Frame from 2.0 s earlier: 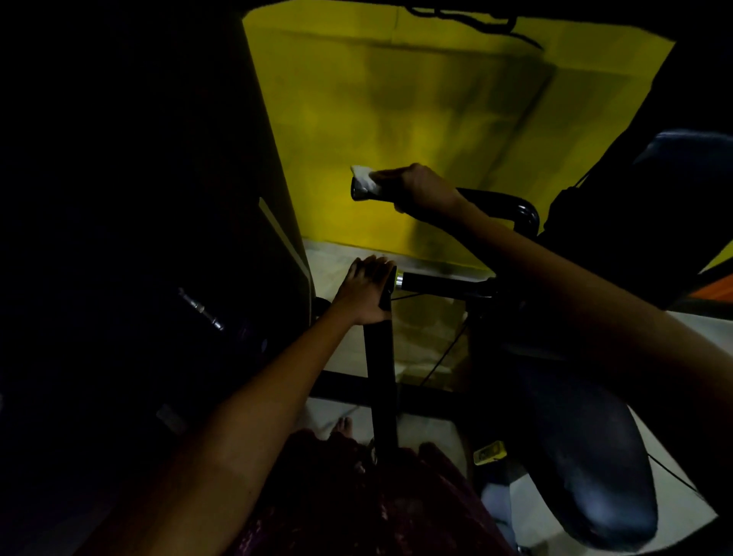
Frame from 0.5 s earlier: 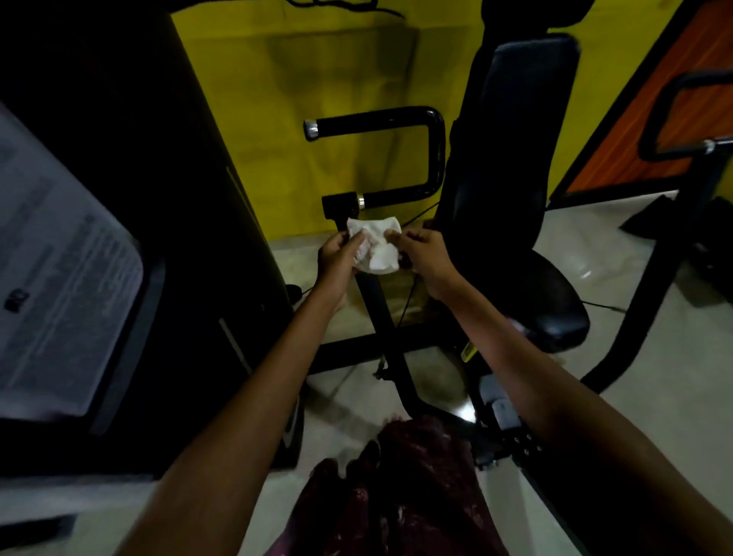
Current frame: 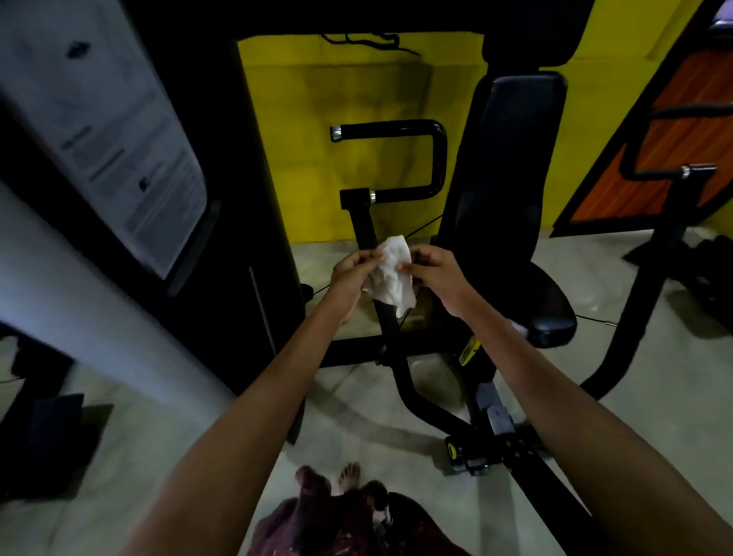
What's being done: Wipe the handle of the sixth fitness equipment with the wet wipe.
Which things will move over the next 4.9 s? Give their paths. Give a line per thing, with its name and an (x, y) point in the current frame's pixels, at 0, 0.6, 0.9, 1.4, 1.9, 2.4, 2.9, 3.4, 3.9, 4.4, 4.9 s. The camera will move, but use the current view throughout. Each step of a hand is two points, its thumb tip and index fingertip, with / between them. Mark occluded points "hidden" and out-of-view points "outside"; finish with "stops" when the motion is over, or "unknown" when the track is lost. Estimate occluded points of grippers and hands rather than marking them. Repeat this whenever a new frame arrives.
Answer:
white wet wipe: (392, 275) (265, 448) outside outside outside outside outside outside hidden hidden hidden
left hand: (383, 256)/(383, 257) (256, 428)/(243, 433) outside outside outside (447, 506)/(445, 523) outside outside unknown
right hand: (396, 268)/(396, 257) (284, 427)/(243, 414) (115, 541)/outside outside outside (487, 548)/outside outside unknown

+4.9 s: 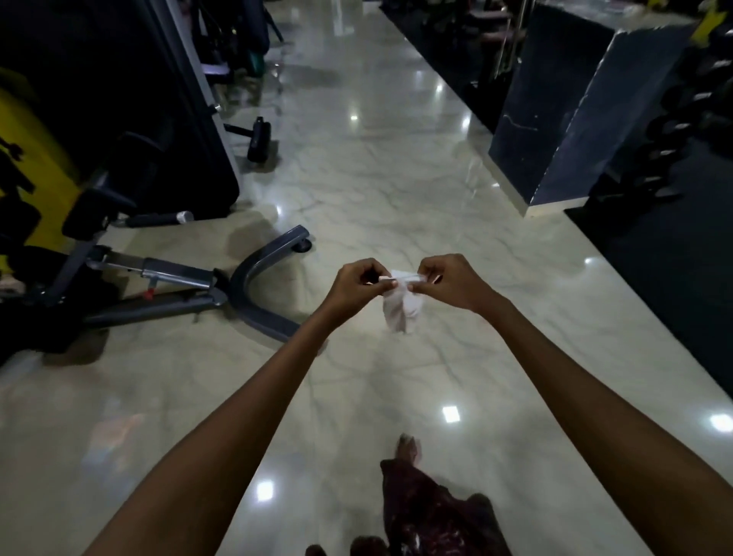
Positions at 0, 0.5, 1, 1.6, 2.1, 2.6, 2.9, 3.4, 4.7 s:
white wet wipe: (402, 300) (391, 181) (363, 104) (366, 53) (356, 30) (347, 9) outside outside outside
left hand: (393, 280)/(387, 277) (383, 172)/(381, 166) (357, 92)/(353, 90) (366, 51)/(361, 52) (353, 34)/(354, 27) (344, 11)/(346, 2) outside outside outside
right hand: (410, 281)/(424, 280) (394, 167)/(396, 166) (366, 99)/(370, 88) (369, 49)/(373, 45) (361, 32)/(359, 24) (353, 13)/(350, 5) outside outside outside

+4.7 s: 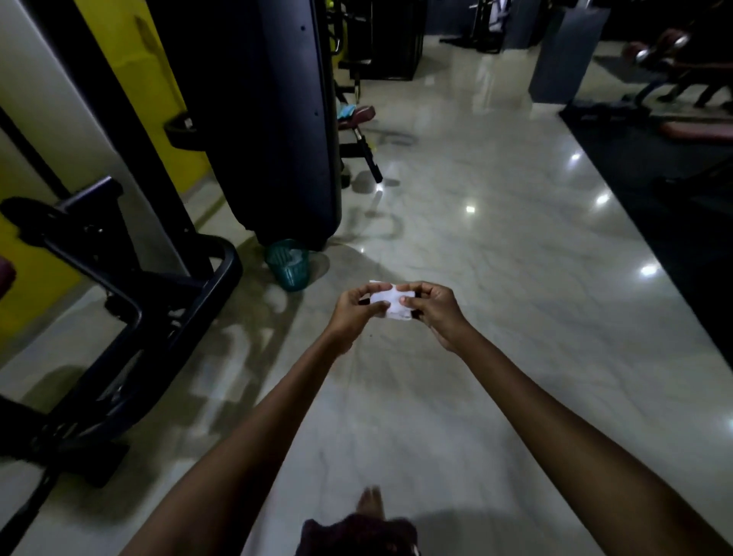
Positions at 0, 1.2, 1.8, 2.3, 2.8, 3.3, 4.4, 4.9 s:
white wet wipe: (393, 304) (400, 106) (375, 67) (350, 42) (332, 4) (319, 20) (313, 15) (311, 15)
left hand: (386, 306)/(389, 291) (398, 109)/(397, 100) (372, 70)/(371, 62) (344, 46)/(341, 38) (326, 41)/(322, 38) (328, 46)/(317, 49) (312, 49)/(304, 48) (312, 48)/(306, 49)
right hand: (400, 304)/(396, 293) (406, 102)/(404, 98) (379, 64)/(379, 61) (351, 40)/(351, 37) (337, 6)/(334, 4) (322, 23)/(321, 24) (318, 22)/(313, 19) (316, 21)/(310, 17)

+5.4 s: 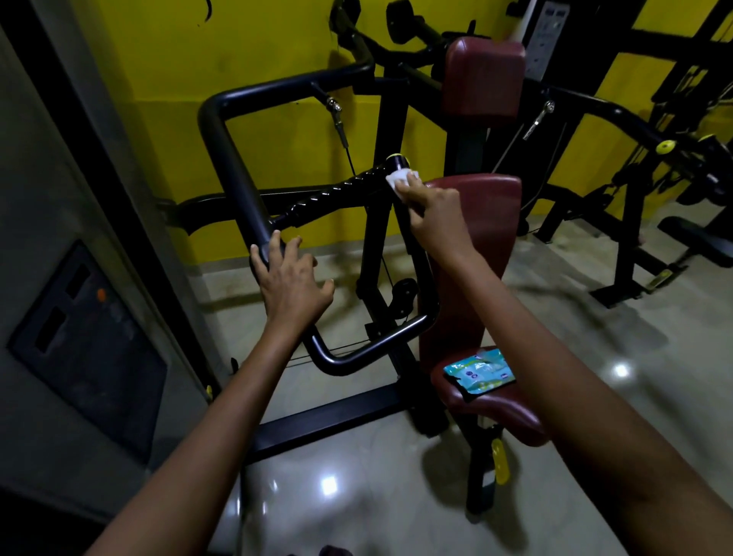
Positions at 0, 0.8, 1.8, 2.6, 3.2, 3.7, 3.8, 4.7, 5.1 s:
white wet wipe: (401, 180) (392, 154) (384, 163) (394, 165) (402, 168) (417, 195) (426, 210) (431, 237) (409, 218)
right hand: (409, 206)/(397, 184) (400, 174)/(386, 160) (393, 154)/(386, 156) (405, 163)/(390, 166) (408, 193)/(405, 166) (417, 200)/(400, 201) (424, 197)/(405, 206) (435, 216)/(418, 240) (406, 226)/(406, 218)

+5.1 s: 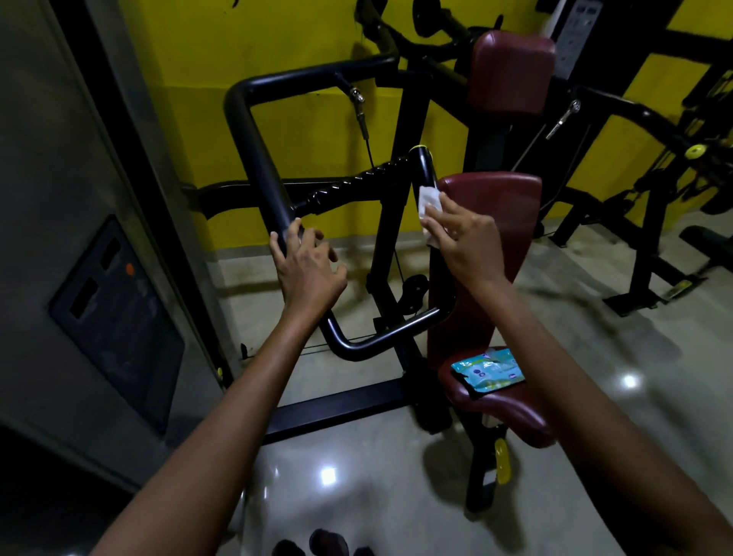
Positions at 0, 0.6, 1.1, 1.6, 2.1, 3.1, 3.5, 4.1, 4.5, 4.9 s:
white wet wipe: (429, 210) (433, 213) (428, 194) (427, 193) (417, 175) hidden hidden (437, 208) (420, 192) (424, 192)
right hand: (427, 217)/(427, 210) (418, 224)/(439, 204) (414, 195)/(436, 194) (416, 192)/(429, 191) (420, 155)/(417, 182) (425, 157)/(417, 150) unknown

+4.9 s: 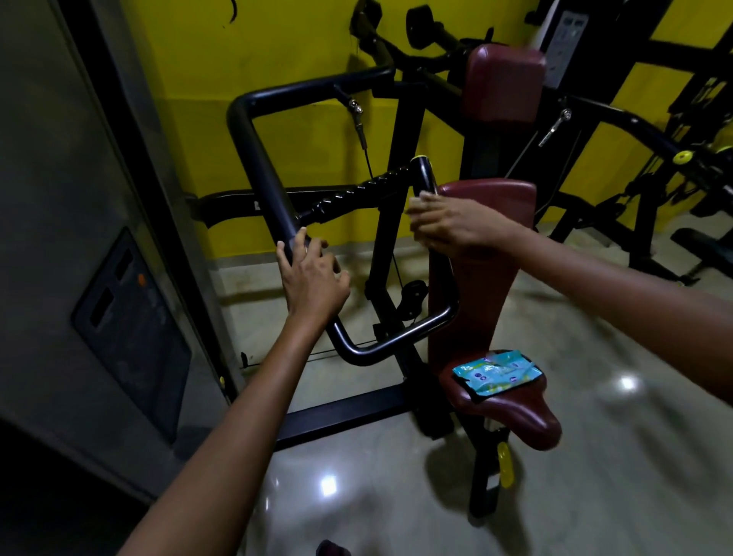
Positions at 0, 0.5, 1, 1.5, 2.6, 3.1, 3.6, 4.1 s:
white wet wipe: (426, 201) (418, 189) (417, 183) hidden (413, 157) (443, 192) (423, 184) (437, 217)
right hand: (422, 237)/(421, 235) (432, 228)/(420, 215) (423, 219)/(414, 203) (408, 201)/(414, 194) (420, 153)/(420, 169) (439, 188)/(430, 184) (453, 144)/(430, 169) (458, 197)/(446, 210)

